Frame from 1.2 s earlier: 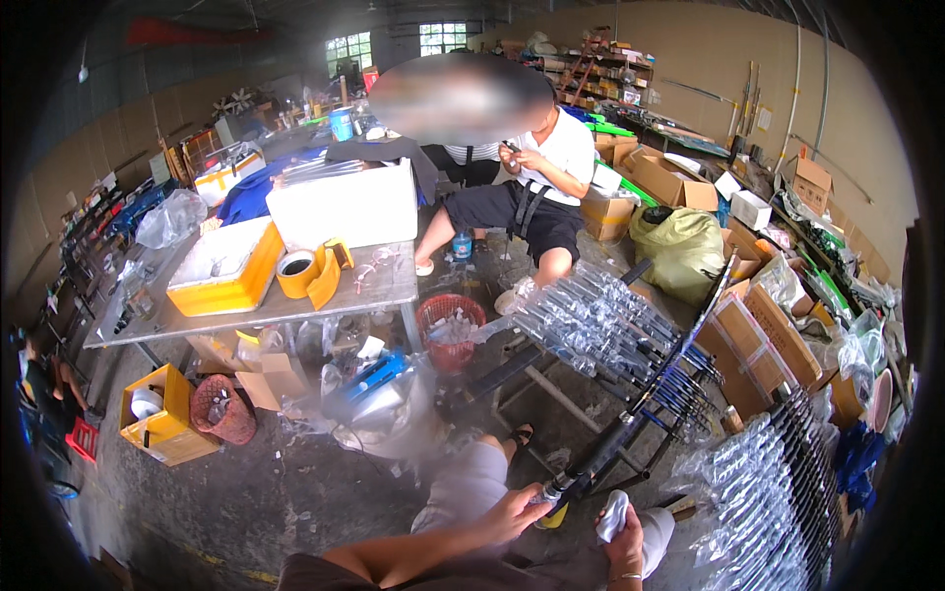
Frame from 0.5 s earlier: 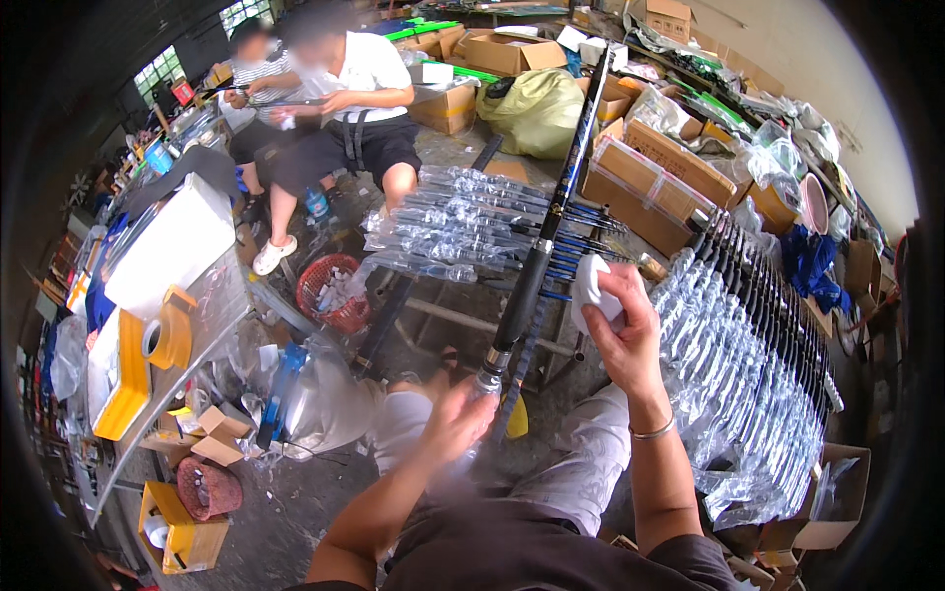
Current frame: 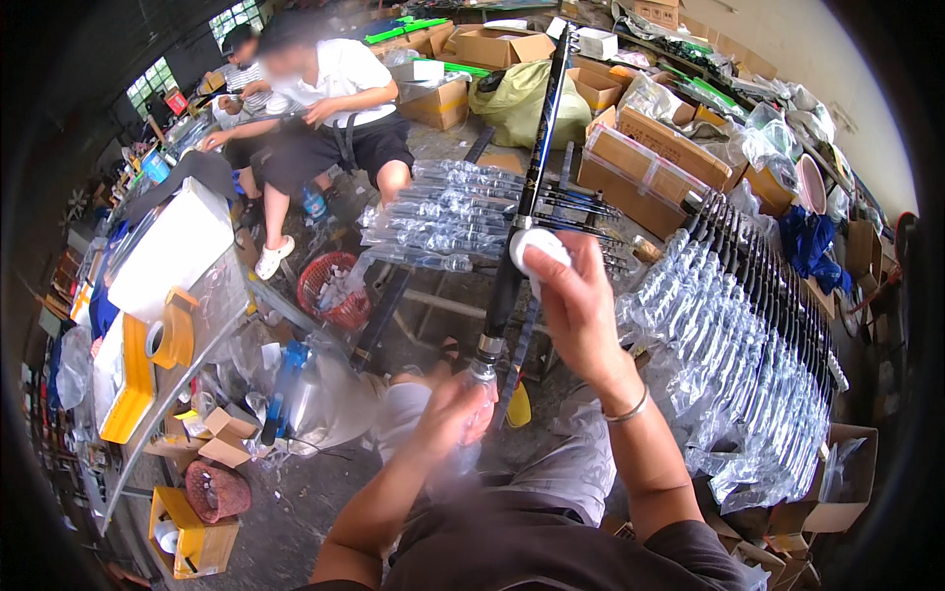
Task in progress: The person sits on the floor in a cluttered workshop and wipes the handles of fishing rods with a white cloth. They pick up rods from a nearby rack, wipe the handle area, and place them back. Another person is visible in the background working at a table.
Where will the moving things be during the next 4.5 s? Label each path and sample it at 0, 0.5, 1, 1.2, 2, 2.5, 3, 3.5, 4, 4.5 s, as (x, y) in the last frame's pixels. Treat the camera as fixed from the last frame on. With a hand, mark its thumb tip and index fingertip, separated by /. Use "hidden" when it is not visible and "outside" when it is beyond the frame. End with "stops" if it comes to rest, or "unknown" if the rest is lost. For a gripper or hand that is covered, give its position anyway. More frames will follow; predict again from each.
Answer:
black fishing rod with plastic-wrapped handle: (512, 257) (525, 269) (521, 274) (520, 264) (521, 270) (512, 269) (510, 269) (517, 267) (513, 266) (504, 254)
white cloth: (537, 253) (555, 253) (548, 264) (512, 338) (499, 350) (496, 365) (504, 357) (528, 336) (545, 329) (514, 348)
left hand: (481, 387)/(493, 397) (483, 385)/(480, 378) (472, 382)/(464, 364) (467, 381)/(457, 365) (478, 392)/(472, 380) (478, 394)/(481, 390) (475, 399)/(484, 396) (472, 398)/(497, 408) (464, 394)/(495, 411) (465, 380)/(497, 394)
right hand: (549, 287)/(526, 256) (568, 297)/(546, 259) (559, 312)/(537, 271) (535, 361)/(509, 333) (523, 367)/(500, 340) (520, 378)/(495, 354) (529, 368)/(501, 347) (540, 352)/(516, 335) (552, 346)/(539, 328) (514, 362)/(514, 360)

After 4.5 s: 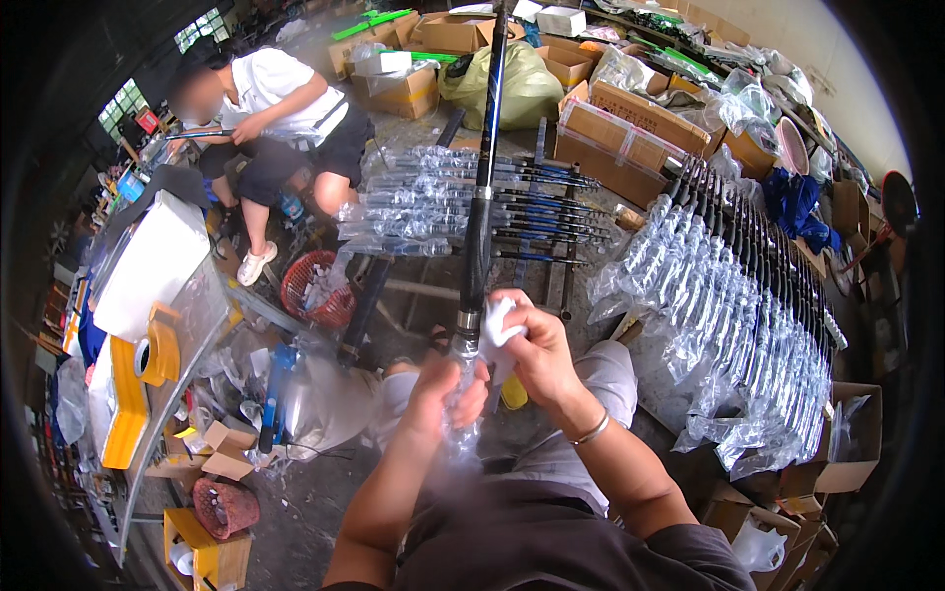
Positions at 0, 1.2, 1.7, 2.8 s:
black fishing rod with plastic-wrapped handle: (480, 229) (533, 158) (825, 318) (829, 369)
left hand: (453, 363)/(488, 375) (534, 300)/(520, 248) (419, 353)/(416, 335) (371, 340)/(366, 330)
right hand: (502, 340)/(501, 338) (566, 411)/(546, 398) (771, 461)/(754, 458) (816, 439)/(801, 446)

